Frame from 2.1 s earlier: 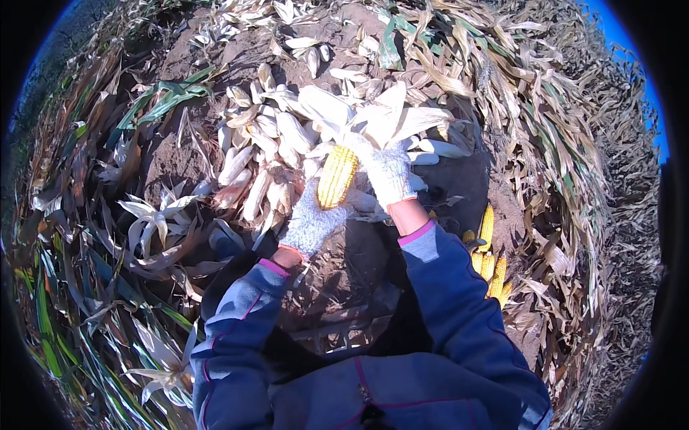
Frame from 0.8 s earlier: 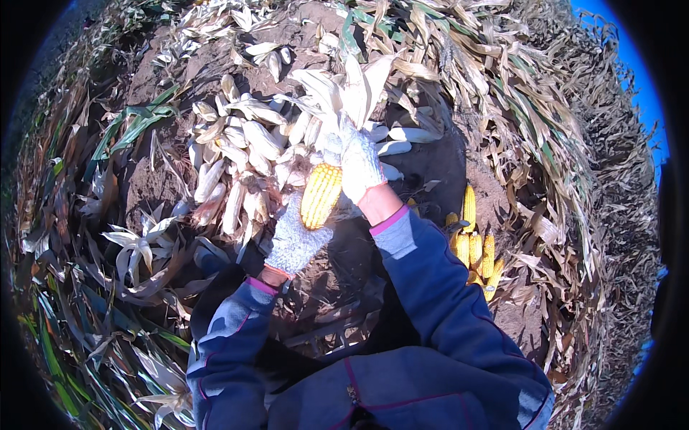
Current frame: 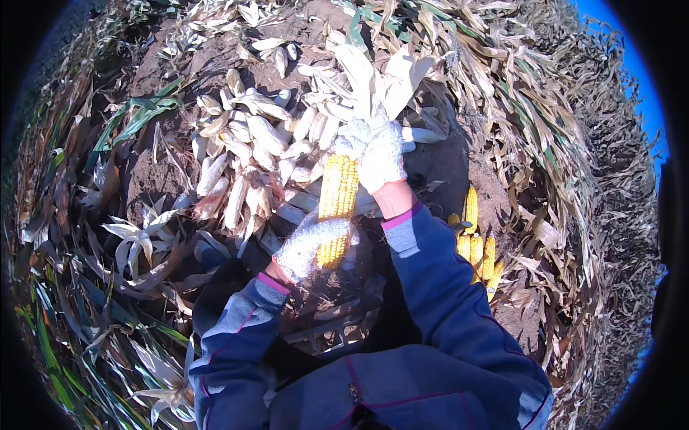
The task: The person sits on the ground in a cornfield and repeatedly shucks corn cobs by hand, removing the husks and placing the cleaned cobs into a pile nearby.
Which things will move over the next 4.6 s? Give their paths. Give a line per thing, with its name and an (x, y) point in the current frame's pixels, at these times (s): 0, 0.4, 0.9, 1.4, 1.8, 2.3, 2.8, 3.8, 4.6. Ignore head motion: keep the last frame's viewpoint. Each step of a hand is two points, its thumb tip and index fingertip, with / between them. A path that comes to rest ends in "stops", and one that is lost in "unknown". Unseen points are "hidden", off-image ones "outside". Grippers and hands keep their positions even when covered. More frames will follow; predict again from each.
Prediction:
yellow corn cob: (337, 210) (333, 217) (198, 178) (262, 195) (341, 193) (433, 194) stops
pale corn husk: (377, 91) (371, 96) (287, 221) (315, 274) stops
large ear of corn: hidden hidden (366, 195) (366, 195) (366, 195) (366, 195) (362, 197) (336, 116) (284, 154)
left hand: (342, 230)/(351, 216) (330, 240)/(354, 224) (192, 185)/(221, 157) (285, 195)/(291, 195) (383, 204)/(375, 198) (362, 202)/(356, 186) (358, 224)/(353, 228) (317, 207)/(308, 179) (295, 176)/(262, 151)
right hand: (375, 108)/(349, 99) (354, 123)/(336, 126) (300, 246)/(314, 219) (291, 351)/(282, 339) (271, 309)/(250, 301) (246, 345)/(246, 317) (303, 358)/(294, 334) (332, 118)/(338, 108) (305, 134)/(314, 104)

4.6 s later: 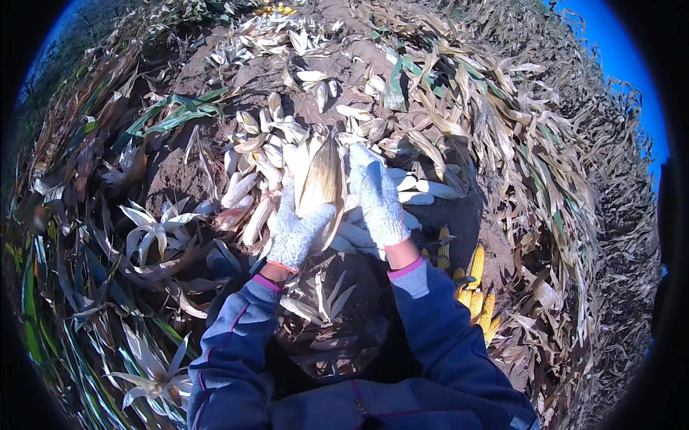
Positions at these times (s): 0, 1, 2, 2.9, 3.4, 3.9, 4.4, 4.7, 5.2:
large ear of corn: (321, 188) (323, 205) (274, 194) (314, 201) (317, 200) (320, 201) (334, 193) (361, 181) (351, 185)
left hand: (329, 210)/(301, 181) (340, 223)/(328, 197) (267, 176)/(268, 166) (296, 201)/(292, 188) (299, 197)/(303, 186) (304, 202)/(296, 192) (279, 194)/(280, 187) (232, 185)/(233, 181) (304, 212)/(326, 211)
right hand: (347, 175)/(358, 148) (347, 185)/(342, 178) (330, 223)/(328, 210) (304, 229)/(315, 193) (309, 227)/(320, 190) (312, 228)/(325, 189) (321, 202)/(325, 192) (387, 169)/(379, 158) (333, 197)/(348, 170)

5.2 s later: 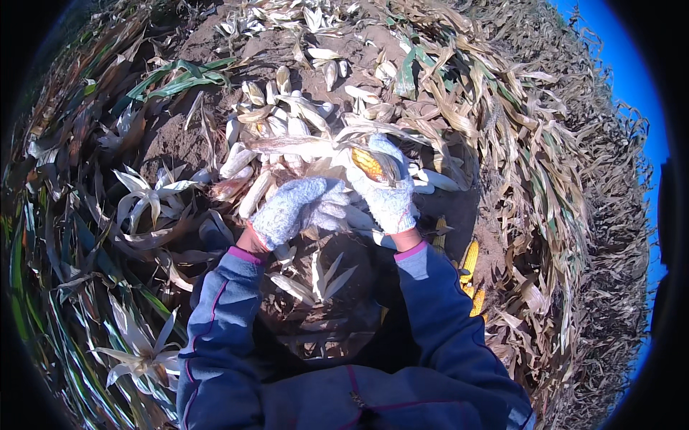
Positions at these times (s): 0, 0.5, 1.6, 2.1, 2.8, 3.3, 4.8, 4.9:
large ear of corn: (368, 163) (308, 181) (312, 201) (308, 199) (329, 217) (298, 191) (320, 218) (305, 203)
left hand: (320, 185)/(342, 186) (285, 166)/(299, 150) (304, 191)/(318, 182) (302, 181)/(307, 173) (334, 220)/(341, 208) (293, 168)/(303, 161) (326, 242)/(328, 220) (312, 217)/(312, 207)
right hand: (350, 173)/(368, 147) (343, 187)/(333, 162) (405, 149)/(403, 140) (324, 197)/(325, 190) (412, 159)/(420, 145) (319, 214)/(322, 193) (407, 167)/(411, 151) (407, 157)/(417, 140)

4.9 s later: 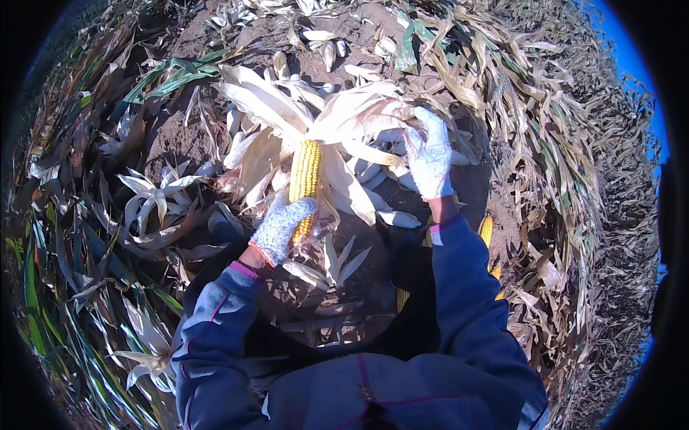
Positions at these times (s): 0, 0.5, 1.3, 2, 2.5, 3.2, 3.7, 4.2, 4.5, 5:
large ear of corn: (305, 188) (342, 191) (338, 215) (345, 217) (291, 225) (336, 262) (336, 290) (321, 288) (336, 287) (341, 291)
large leafy corn husk: (312, 118) (360, 118) (366, 138) (397, 131) (380, 124) (145, 200) stops
left hand: (313, 202)/(313, 191) (333, 228)/(324, 188) (348, 223)/(346, 206) (357, 245)/(326, 208) (303, 221)/(305, 223) (330, 270)/(327, 251) (297, 261)/(290, 236) (334, 300)/(327, 272) (340, 311)/(333, 273) (347, 309)/(339, 277)
right hand: (408, 131)/(417, 113) (361, 159)/(349, 141) (357, 136)/(350, 129) (423, 132)/(408, 128) (316, 149)/(316, 110) (318, 259)/(324, 230) (319, 283)/(338, 257) (342, 254)/(333, 244) (348, 249)/(346, 238) (387, 227)/(373, 241)

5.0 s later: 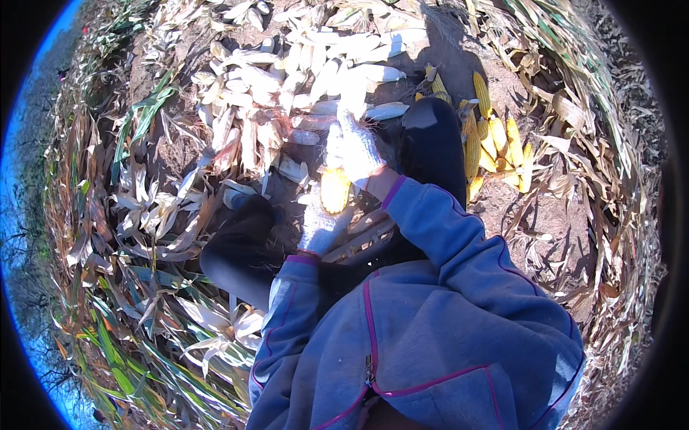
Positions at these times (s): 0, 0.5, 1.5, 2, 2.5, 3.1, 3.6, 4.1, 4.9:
large ear of corn: (335, 191) (330, 210) (274, 205) (314, 169) (458, 74) hidden hidden hidden hidden
reddish corn silk tuft: hidden hidden hidden hidden hidden (401, 52) (278, 73) (281, 76) (283, 85)
left hand: (352, 207)/(333, 181) (331, 217)/(352, 193) (264, 206)/(282, 188) (319, 202)/(305, 176) (316, 198)/(319, 191) (335, 203)/(338, 199) (353, 209)/(350, 208) (327, 186)/(321, 184) (313, 185)/(313, 187)
right hand: (345, 112)/(338, 130) (336, 128)/(321, 130) (322, 159)/(340, 152) (306, 165)/(297, 166) (479, 69)/(463, 62) (417, 37)/(410, 26) (279, 76)/(267, 79) (294, 90)/(289, 78) (293, 96)/(289, 85)

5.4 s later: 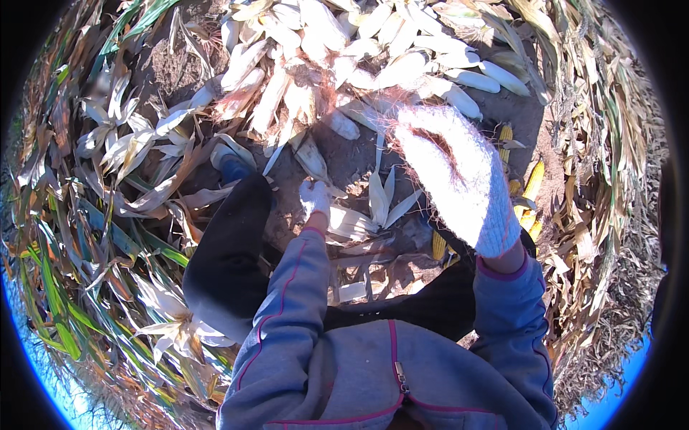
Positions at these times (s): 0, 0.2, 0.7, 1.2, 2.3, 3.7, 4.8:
unhusked ear of corn: (309, 156) (309, 156) (310, 156) (313, 160) (394, 124) (314, 70) (320, 66)
left hand: (321, 182)/(316, 180) (324, 177)/(318, 177) (331, 175)/(323, 173) (325, 164)/(327, 167) (378, 122)/(374, 79) (313, 59)/(316, 43) (295, 55)/(297, 35)
right hand: (414, 149)/(412, 122) (413, 149)/(407, 124) (409, 148)/(403, 128) (403, 148)/(397, 123) (389, 47)/(388, 16) (387, 77)/(376, 45) (325, 136)/(355, 88)

